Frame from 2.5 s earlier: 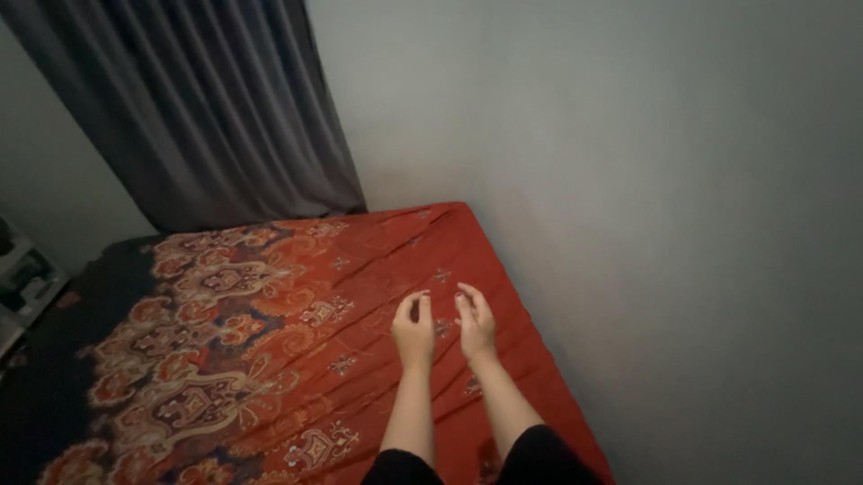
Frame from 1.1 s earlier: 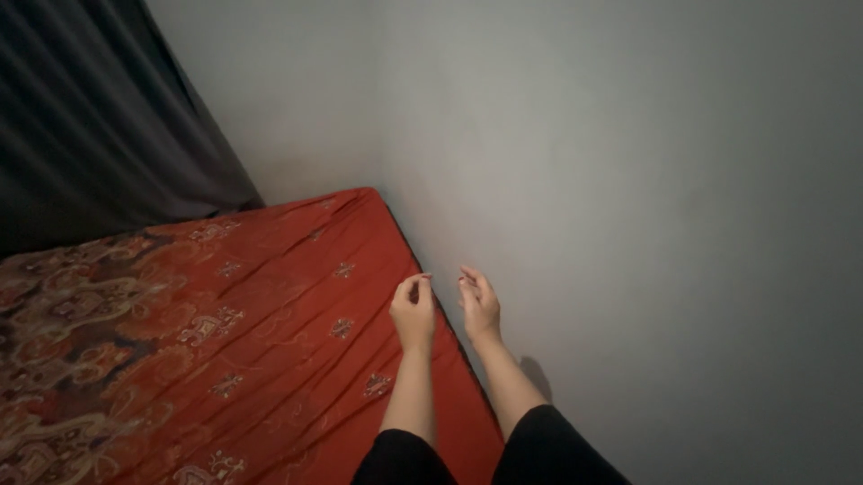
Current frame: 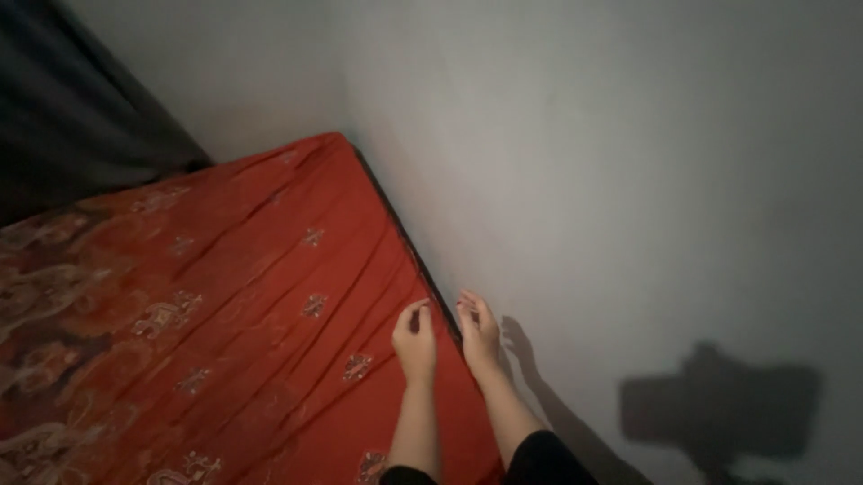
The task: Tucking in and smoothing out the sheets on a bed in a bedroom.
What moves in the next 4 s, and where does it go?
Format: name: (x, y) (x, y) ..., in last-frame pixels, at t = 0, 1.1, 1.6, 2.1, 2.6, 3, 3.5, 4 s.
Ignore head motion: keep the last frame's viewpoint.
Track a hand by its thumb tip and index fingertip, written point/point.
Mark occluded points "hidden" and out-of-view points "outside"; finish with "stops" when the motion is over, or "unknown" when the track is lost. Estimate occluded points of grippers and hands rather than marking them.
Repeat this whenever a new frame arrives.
red and navy patterned bed sheet: (222, 330) (222, 330) (222, 330) (222, 330) (222, 330) (343, 317) stops
left hand: (422, 307)/(426, 300) (448, 341)/(451, 338) (452, 352)/(455, 347) (456, 368)/(456, 364) (469, 392)/(459, 376) (467, 386)/(461, 378) (473, 388)/(464, 378) (473, 396)/(476, 391)
right hand: (462, 303)/(463, 291) (469, 337)/(472, 329) (474, 343)/(477, 334) (481, 356)/(481, 349) (492, 376)/(492, 371) (493, 373)/(492, 376) (499, 372)/(493, 383) (498, 388)/(500, 390)

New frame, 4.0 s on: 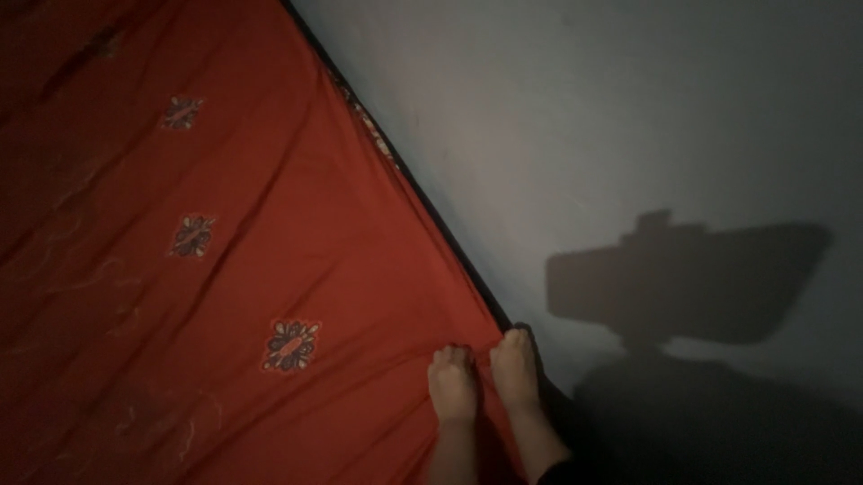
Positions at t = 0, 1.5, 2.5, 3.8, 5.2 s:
red and navy patterned bed sheet: (216, 256) (220, 266) (273, 273) (279, 275) (190, 281)
left hand: (461, 364)/(467, 355) (471, 398)/(466, 381) (491, 390)/(502, 387) (498, 438)/(498, 421) (447, 384)/(433, 363)
right hand: (502, 346)/(506, 351) (492, 354)/(490, 341) (507, 366)/(508, 370) (520, 381)/(516, 380) (489, 337)/(495, 332)

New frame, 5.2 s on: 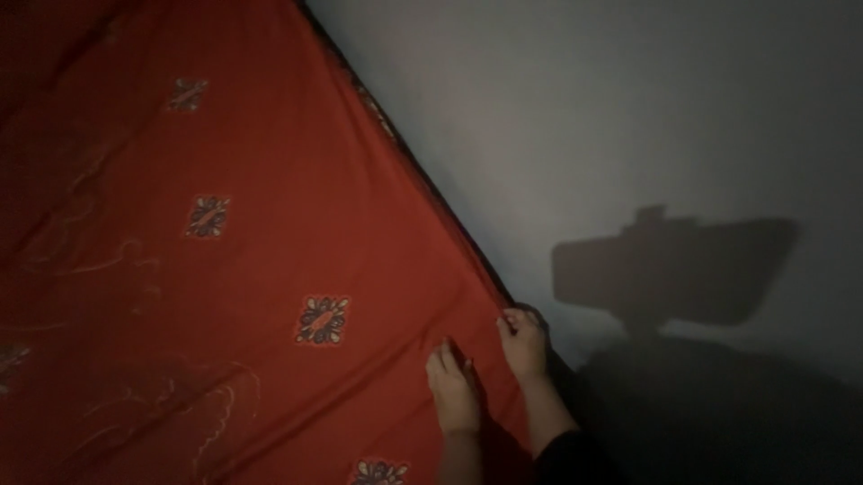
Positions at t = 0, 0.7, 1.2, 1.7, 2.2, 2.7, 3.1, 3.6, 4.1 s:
red and navy patterned bed sheet: (229, 256) outside stops
left hand: (463, 362)/(449, 342) (440, 337)/(432, 325) (388, 292)/(382, 279) (172, 233)/(208, 220) unknown
right hand: (502, 318)/(508, 313) (489, 309)/(493, 297) (452, 247)/(460, 233) (350, 167)/(379, 132) (87, 54)/outside unknown

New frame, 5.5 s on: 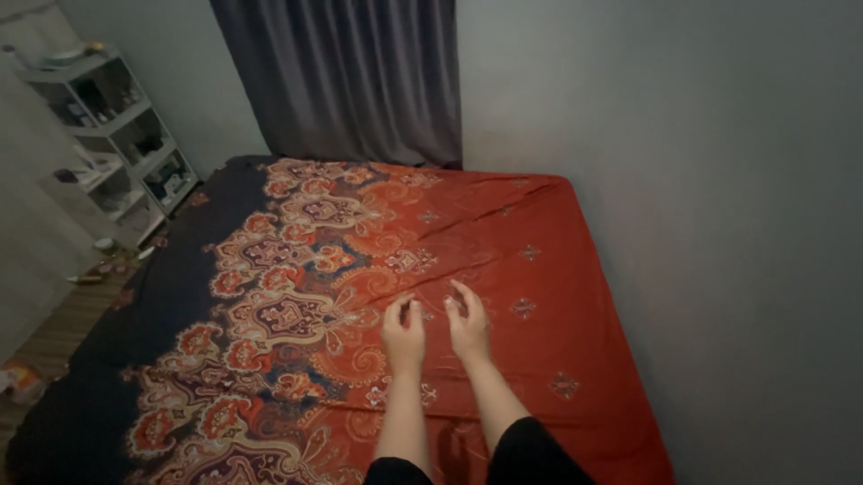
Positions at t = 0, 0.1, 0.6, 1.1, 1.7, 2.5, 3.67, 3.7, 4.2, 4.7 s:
left hand: (412, 300)/(409, 294) (407, 297)/(405, 292) (352, 290)/(353, 287) (304, 287)/(307, 283) (262, 280)/(264, 277) (131, 289)/(139, 282) (24, 267)/(36, 260) (21, 267)/(33, 261) outside outside
right hand: (448, 297)/(454, 278) (444, 295)/(451, 277) (390, 291)/(397, 274) (344, 288)/(353, 270) (302, 279)/(312, 261) (185, 289)/(199, 269) (112, 264)/(124, 251) (108, 264)/(120, 250) (76, 257)/(88, 245) (24, 249)/(38, 236)

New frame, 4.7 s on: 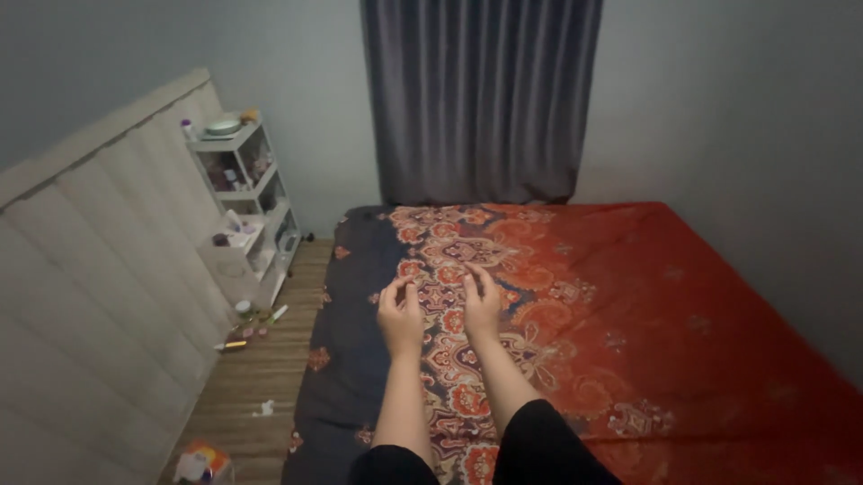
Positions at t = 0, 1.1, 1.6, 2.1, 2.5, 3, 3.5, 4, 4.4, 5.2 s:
left hand: (409, 285)/(410, 279) (361, 296)/(365, 287) (328, 325)/(334, 315) (290, 346)/(298, 335) (275, 350)/(282, 341) (276, 362)/(286, 354) (270, 384)/(282, 371) (292, 409)/(300, 396) (323, 426)/(328, 416) (346, 477)/(351, 468)
right hand: (467, 277)/(467, 265) (410, 291)/(412, 279) (379, 328)/(386, 316) (343, 354)/(349, 340) (333, 360)/(341, 347) (338, 374)/(350, 360) (328, 396)/(342, 379) (341, 418)/(356, 404) (352, 434)/(364, 422) (374, 475)/(383, 464)

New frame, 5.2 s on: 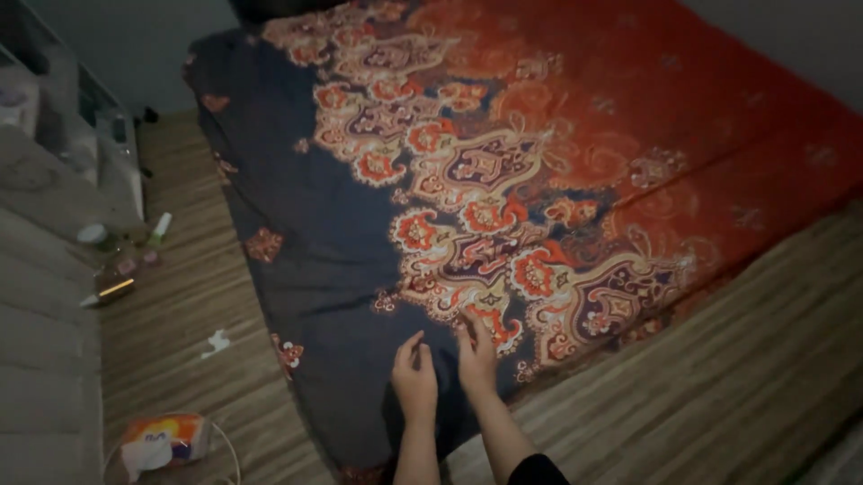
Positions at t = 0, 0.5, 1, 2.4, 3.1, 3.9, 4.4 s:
red and navy patterned bed sheet: (492, 175) (492, 175) (492, 175) (434, 245) (428, 243) (466, 257) (476, 274)
left hand: (423, 344)/(421, 332) (441, 353)/(434, 342) (445, 350)/(444, 348) (350, 414)/(336, 421) (357, 417)/(354, 418) (484, 358)/(479, 350) (527, 387)/(521, 374)
right hand: (461, 325)/(463, 308) (455, 341)/(462, 323) (461, 349)/(459, 334) (387, 389)/(386, 387) (402, 388)/(399, 385) (518, 344)/(523, 332) (553, 364)/(562, 368)

